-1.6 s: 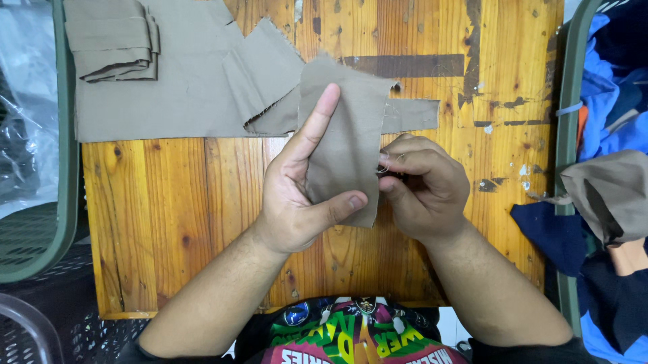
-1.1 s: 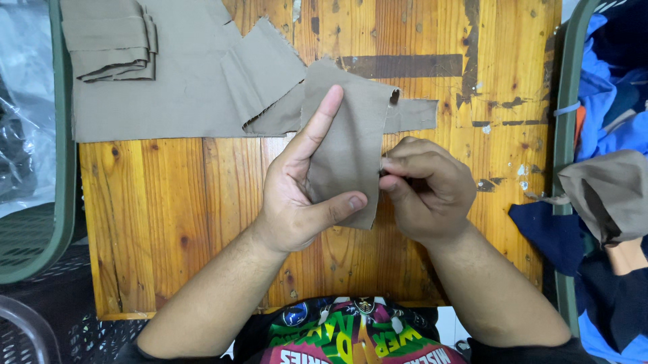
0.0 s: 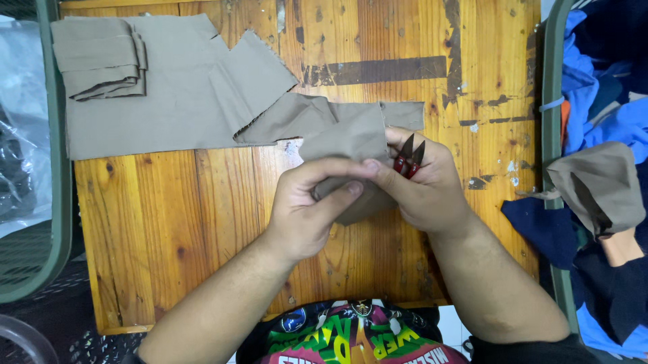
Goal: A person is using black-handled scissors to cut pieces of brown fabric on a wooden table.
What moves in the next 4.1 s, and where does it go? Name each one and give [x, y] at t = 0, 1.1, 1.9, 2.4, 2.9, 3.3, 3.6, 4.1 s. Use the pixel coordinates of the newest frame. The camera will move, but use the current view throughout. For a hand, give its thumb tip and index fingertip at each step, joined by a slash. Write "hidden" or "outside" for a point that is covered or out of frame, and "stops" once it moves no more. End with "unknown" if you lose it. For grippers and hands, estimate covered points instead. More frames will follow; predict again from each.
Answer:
small brown fabric piece: [352, 157] [321, 162] [299, 140] [304, 146] [303, 145] [314, 148] [313, 150] [322, 152]
red-handled thread snips: [408, 162] [409, 157] [353, 215] [367, 175] [377, 148] [382, 133] [374, 141] [374, 151]
left hand: [360, 188]/[365, 168] [347, 173]/[320, 132] [324, 146]/[304, 112] [322, 141]/[301, 109] [322, 145]/[301, 111] [327, 156]/[307, 111] [324, 167]/[310, 115] [332, 173]/[321, 123]
right hand: [360, 163]/[360, 141] [368, 161]/[368, 140] [360, 282]/[336, 212] [412, 295]/[383, 257] [415, 309]/[441, 301] [367, 136]/[359, 112] [363, 154]/[370, 129] [361, 158]/[364, 141]

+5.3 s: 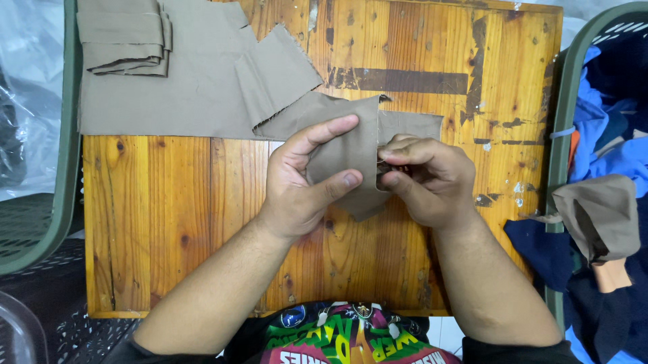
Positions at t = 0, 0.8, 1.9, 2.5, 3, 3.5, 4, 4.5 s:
small brown fabric piece: [350, 155] [354, 156] [355, 158] [359, 160] [359, 163] [363, 165] [362, 164] [367, 168]
red-handled thread snips: [397, 168] [400, 169] [401, 168] [403, 170] [407, 163] [409, 163] [407, 154] [409, 161]
left hand: [357, 175]/[350, 124] [359, 178]/[355, 125] [360, 179]/[358, 125] [363, 182]/[361, 127] [369, 188]/[367, 135] [371, 190]/[370, 137] [368, 191]/[367, 135] [373, 202]/[377, 145]
right hand: [386, 177]/[390, 160] [384, 176]/[391, 164] [387, 177]/[394, 157] [389, 173]/[396, 166] [396, 168]/[404, 151] [398, 165]/[403, 153] [403, 161]/[411, 146] [405, 170]/[415, 153]

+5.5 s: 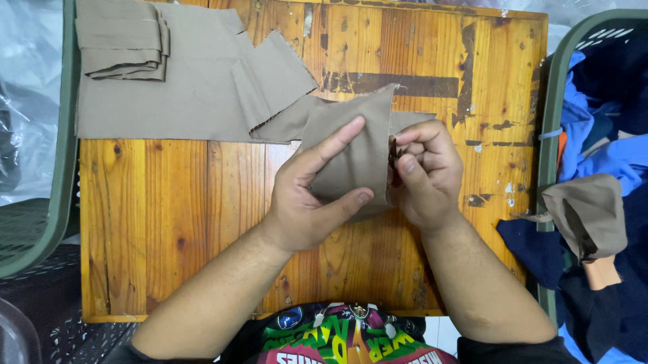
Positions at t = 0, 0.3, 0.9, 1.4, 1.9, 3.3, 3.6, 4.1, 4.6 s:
left hand: [370, 189]/[358, 123] [373, 184]/[364, 137] [375, 183]/[370, 144] [376, 184]/[372, 146] [372, 180]/[368, 141] [372, 180]/[366, 138] [373, 182]/[371, 143] stops
right hand: [407, 158]/[401, 142] [402, 155]/[388, 146] [404, 149]/[395, 148] [405, 147]/[400, 149] [402, 149]/[393, 147] [400, 149]/[393, 152] [402, 148]/[397, 148] stops

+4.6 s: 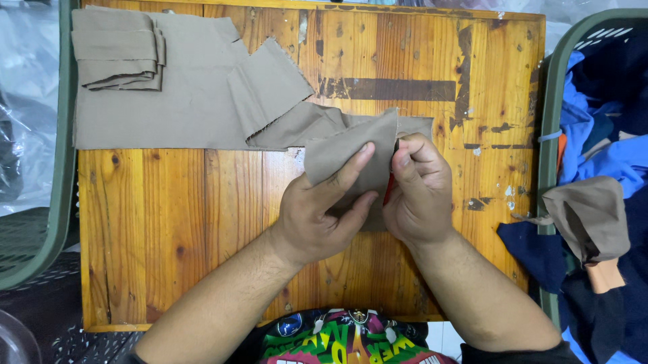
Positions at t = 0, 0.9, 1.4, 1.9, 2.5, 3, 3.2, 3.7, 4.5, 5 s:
small brown fabric piece: [356, 164] [359, 165] [364, 168] [362, 166] [364, 166] [365, 167] [364, 166] [370, 167] stops
red-handled thread snips: [391, 179] [393, 179] [398, 177] [398, 174] [398, 176] [398, 176] [400, 171] [402, 174] stops
left hand: [371, 191]/[368, 154] [372, 193]/[372, 155] [374, 196]/[379, 161] [374, 193]/[378, 159] [375, 193]/[379, 160] [377, 192]/[384, 159] [382, 190]/[392, 154] [381, 191]/[394, 157] [384, 193]/[401, 158] [383, 196]/[398, 155]
right hand: [402, 153]/[395, 157] [405, 153]/[395, 156] [413, 149]/[405, 156] [415, 149]/[405, 153] [414, 148]/[406, 160] [416, 146]/[409, 152] [420, 147]/[407, 151] [422, 145]/[408, 151] stops

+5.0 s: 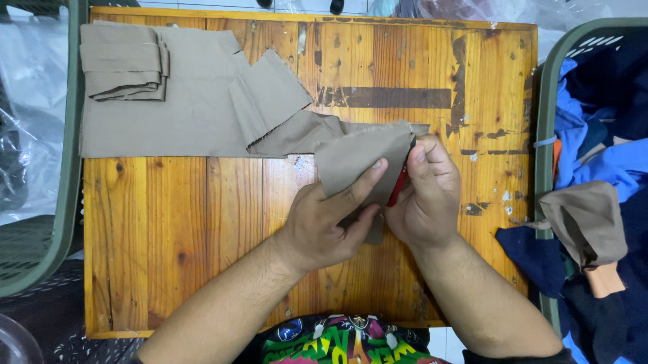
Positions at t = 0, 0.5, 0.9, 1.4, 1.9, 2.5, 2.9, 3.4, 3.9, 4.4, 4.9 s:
small brown fabric piece: [366, 172] [364, 170] [368, 171] [360, 176] [351, 198] [346, 197] [340, 198] [344, 200] stops
red-handled thread snips: [402, 177] [402, 175] [405, 179] [414, 170] [388, 178] [385, 174] [382, 171] [391, 185] stops
left hand: [379, 201]/[393, 160] [379, 201]/[390, 155] [375, 201]/[382, 151] [356, 194]/[371, 150] [347, 166]/[347, 157] [342, 161]/[341, 147] [337, 163]/[339, 157] [345, 170]/[344, 163] [351, 175]/[352, 168] stops
right hand: [421, 148]/[408, 155] [423, 147]/[407, 152] [425, 150]/[409, 149] [395, 155]/[394, 145] [354, 179]/[360, 172] [367, 174]/[360, 146] [369, 168]/[366, 150] [358, 175]/[359, 162] stops

